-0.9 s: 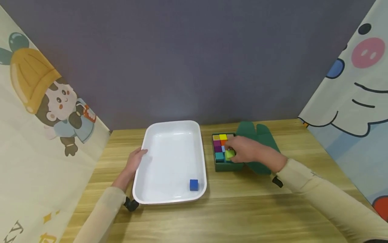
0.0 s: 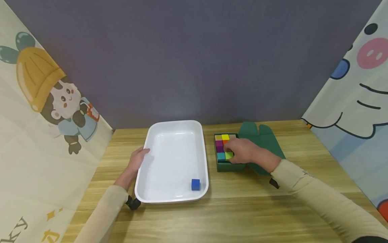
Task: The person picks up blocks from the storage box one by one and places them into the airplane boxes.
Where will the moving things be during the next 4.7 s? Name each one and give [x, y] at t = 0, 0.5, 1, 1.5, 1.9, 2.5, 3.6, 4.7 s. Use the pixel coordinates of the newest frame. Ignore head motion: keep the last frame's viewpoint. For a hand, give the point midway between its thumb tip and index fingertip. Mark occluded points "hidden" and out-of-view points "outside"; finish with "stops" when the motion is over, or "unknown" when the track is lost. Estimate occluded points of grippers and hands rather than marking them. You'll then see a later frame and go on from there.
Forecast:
dark blue block: [196, 184] [196, 184] [196, 184] [196, 184] [195, 185] [191, 184] [236, 151] [236, 155]
right hand: [230, 159] [230, 159] [215, 164] [191, 184] [196, 188] [194, 187] [235, 154] [236, 158]

